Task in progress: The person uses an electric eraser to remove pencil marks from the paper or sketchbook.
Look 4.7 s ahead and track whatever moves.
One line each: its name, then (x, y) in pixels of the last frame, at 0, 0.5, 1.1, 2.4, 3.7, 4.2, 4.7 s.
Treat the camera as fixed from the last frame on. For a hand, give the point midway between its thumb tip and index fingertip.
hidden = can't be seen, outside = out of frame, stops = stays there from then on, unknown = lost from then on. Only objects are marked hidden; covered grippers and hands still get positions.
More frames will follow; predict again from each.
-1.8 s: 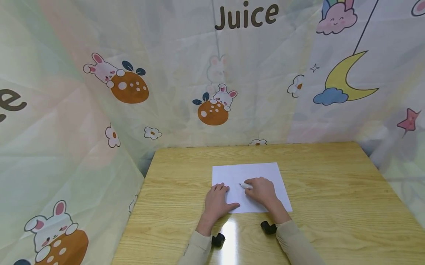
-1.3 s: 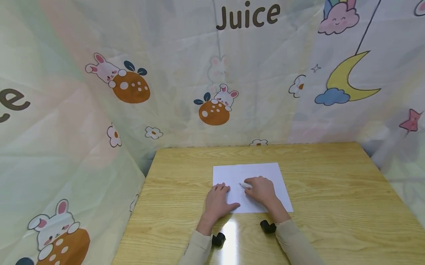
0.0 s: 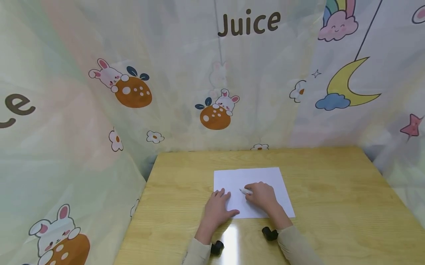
white electric eraser: (248, 192) (247, 190) (245, 190) (247, 190) (265, 191) (261, 197) (261, 195)
right hand: (247, 191) (246, 192) (244, 192) (246, 191) (265, 192) (262, 198) (262, 196)

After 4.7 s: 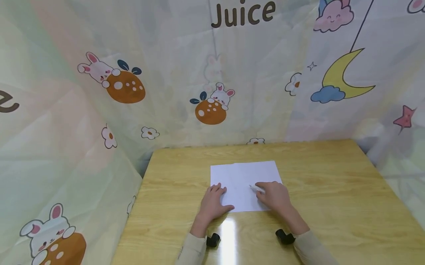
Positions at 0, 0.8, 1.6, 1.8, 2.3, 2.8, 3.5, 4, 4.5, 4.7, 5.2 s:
white electric eraser: (258, 189) (256, 191) (255, 191) (254, 190) (255, 191) (253, 189) (252, 190) (252, 193) stops
right hand: (258, 190) (256, 192) (255, 191) (256, 191) (255, 191) (254, 191) (254, 192) (252, 194) stops

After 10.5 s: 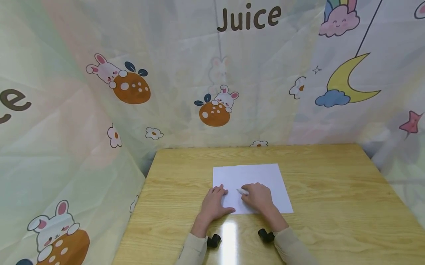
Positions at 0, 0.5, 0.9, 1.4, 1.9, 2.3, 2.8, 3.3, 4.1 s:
white electric eraser: (244, 192) (243, 193) (243, 193) (243, 192) (243, 195) (253, 188) (261, 185) (277, 181) (304, 176)
right hand: (245, 194) (244, 194) (244, 194) (244, 195) (244, 196) (254, 189) (261, 186) (279, 182) (308, 178)

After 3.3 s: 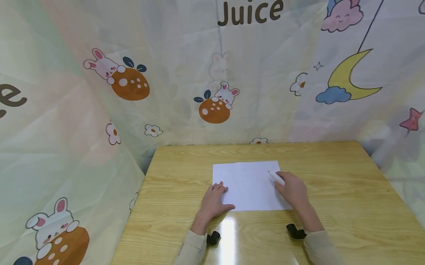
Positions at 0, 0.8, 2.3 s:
white electric eraser: (278, 179) (304, 174) hidden
right hand: (279, 179) (308, 176) unknown

